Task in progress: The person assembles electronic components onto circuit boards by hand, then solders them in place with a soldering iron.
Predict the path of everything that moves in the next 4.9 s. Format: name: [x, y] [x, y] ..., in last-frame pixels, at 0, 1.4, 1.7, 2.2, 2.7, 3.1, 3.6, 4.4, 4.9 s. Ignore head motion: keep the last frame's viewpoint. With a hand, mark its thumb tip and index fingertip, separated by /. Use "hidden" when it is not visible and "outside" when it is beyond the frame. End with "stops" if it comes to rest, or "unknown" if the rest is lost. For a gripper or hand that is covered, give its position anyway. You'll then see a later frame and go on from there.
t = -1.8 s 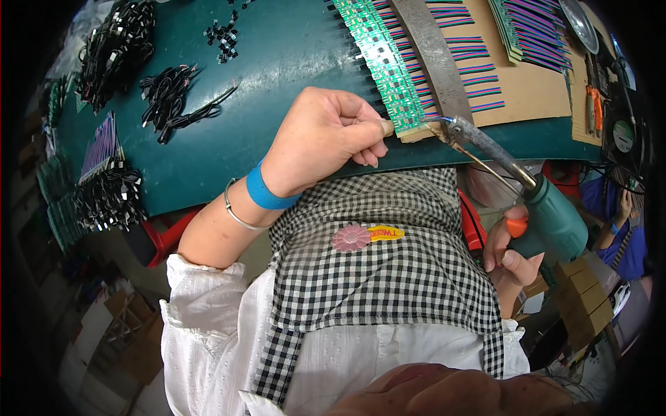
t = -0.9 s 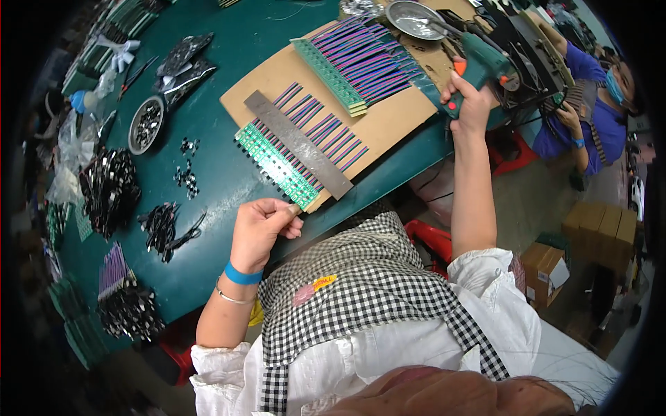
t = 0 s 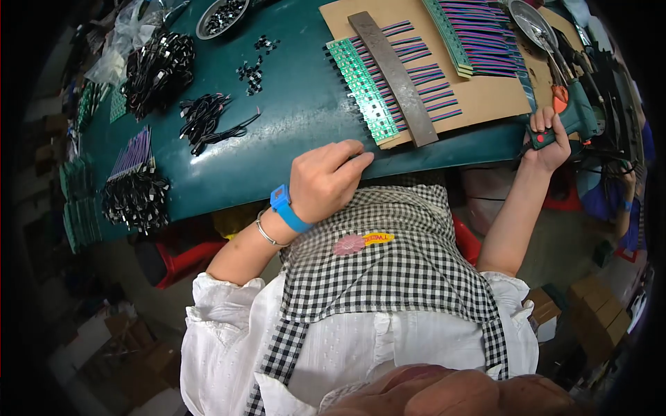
green soldering gun: [570, 104] [579, 115] [578, 113] [575, 120] [507, 115] [452, 163] [487, 134] [537, 188] [530, 203]
bundled black USB cable: [227, 134] [231, 132] hidden hidden hidden hidden [381, 159] [362, 143] [374, 148]
left hand: [359, 164]/[375, 153] [244, 126]/[236, 117] [275, 123]/[265, 122] [261, 74]/[265, 73] [431, 170]/[437, 163] [411, 168]/[422, 155] [415, 161]/[413, 159] [390, 138]/[382, 139] [390, 143]/[386, 144]
right hand: [558, 117]/[552, 123] [579, 140]/[574, 116] [575, 131]/[572, 110] [548, 140]/[552, 106] [454, 167]/[471, 114] [441, 180]/[465, 135] [437, 167]/[450, 132] [506, 216]/[513, 175] [499, 241]/[503, 204]

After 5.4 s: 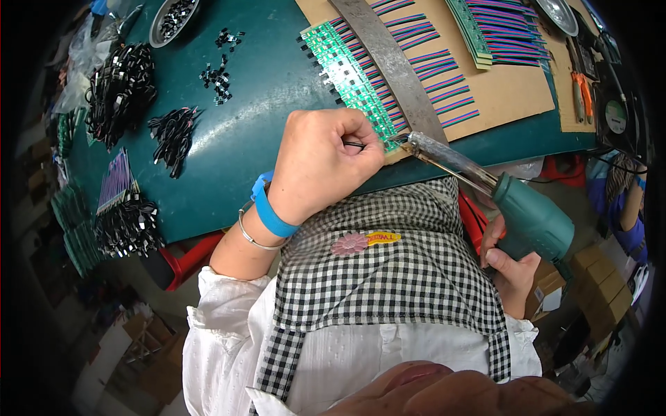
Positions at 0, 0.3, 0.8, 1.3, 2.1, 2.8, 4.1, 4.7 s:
green soldering gun: [526, 211] [535, 214] [540, 221] [535, 224] [549, 217] [559, 182] [514, 155] [497, 134]
bundled black USB cable: [354, 144] [356, 144] [357, 149] [362, 153] [360, 150] [308, 174] stops
bundled black USB cable: hidden hidden hidden hidden hidden [178, 151] [378, 190] [356, 178]
left hand: [372, 142]/[366, 144] [372, 142]/[363, 144] [373, 152]/[370, 152] [379, 147]/[368, 147] [376, 149]/[370, 149] [189, 142]/[178, 143] [419, 196]/[416, 186] [396, 185]/[393, 179]
right hand: [488, 253]/[500, 223] [493, 254]/[507, 219] [502, 263]/[511, 217] [492, 265]/[502, 223] [507, 264]/[514, 210] [521, 235]/[523, 174] [437, 186]/[461, 139] [440, 180]/[461, 120]

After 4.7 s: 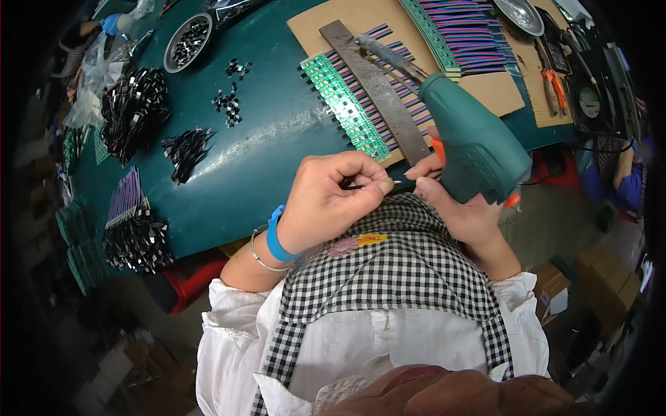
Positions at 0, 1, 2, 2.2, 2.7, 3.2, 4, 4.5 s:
green soldering gun: [466, 135] [461, 138] [506, 195] [506, 196] [526, 194] [528, 196] [524, 201] [530, 196]
bundled black USB cable: [352, 185] [362, 196] [350, 151] [351, 152] [348, 151] [350, 150] stops
left hand: [386, 188]/[383, 184] [392, 199]/[392, 196] [363, 152]/[358, 151] [364, 152]/[360, 153] [362, 151]/[356, 148] [364, 151]/[359, 146] [365, 154]/[356, 152] [366, 152]/[353, 153]
right hand: [423, 181]/[434, 128] [411, 190]/[422, 137] [476, 240]/[486, 202] [474, 243]/[487, 207] [493, 243]/[502, 197] [496, 244]/[499, 201] stops

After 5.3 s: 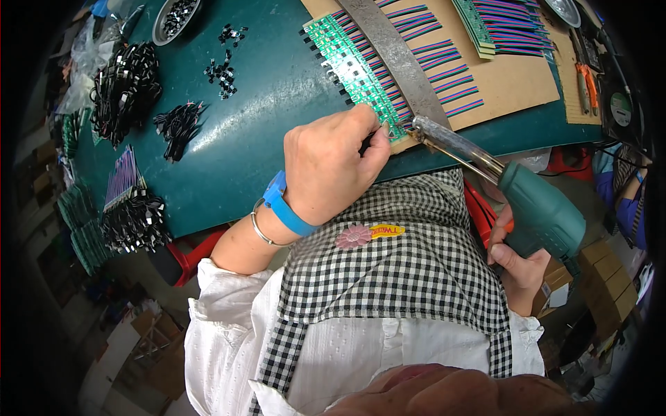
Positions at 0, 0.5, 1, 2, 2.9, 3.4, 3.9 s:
green soldering gun: [535, 205] [548, 201] [530, 204] [615, 68] [626, 100] [590, 92] [518, 76]
bundled black USB cable: [365, 144] [369, 146] [368, 148] hidden [323, 171] [323, 171] hidden
bundled black USB cable: hidden hidden hidden hidden [179, 138] [156, 148] [400, 172]
left hand: [381, 132]/[366, 136] [382, 132]/[369, 138] [381, 132]/[368, 139] [380, 128]/[365, 135] [190, 144]/[174, 137] [157, 154]/[147, 151] [381, 175]/[404, 139]
right hand: [493, 248]/[507, 207] [505, 246]/[519, 202] [491, 247]/[509, 196] [591, 64]/[597, 58] [585, 128]/[606, 82] [549, 138]/[565, 82] [444, 166]/[473, 73]

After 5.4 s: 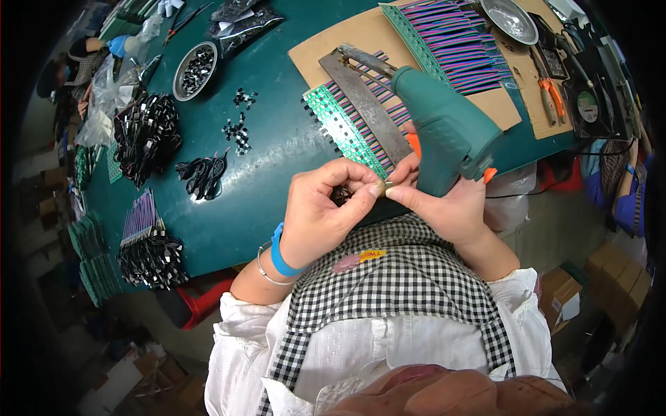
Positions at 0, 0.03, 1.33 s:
green soldering gun: [442, 125] [442, 126] [505, 203]
bundled black USB cable: [341, 194] [342, 195] [342, 178]
left hand: [375, 187]/[374, 181] [377, 187]/[375, 182] [357, 169]/[352, 168]
right hand: [396, 187]/[410, 136] [394, 188]/[407, 142] [480, 248]/[484, 208]

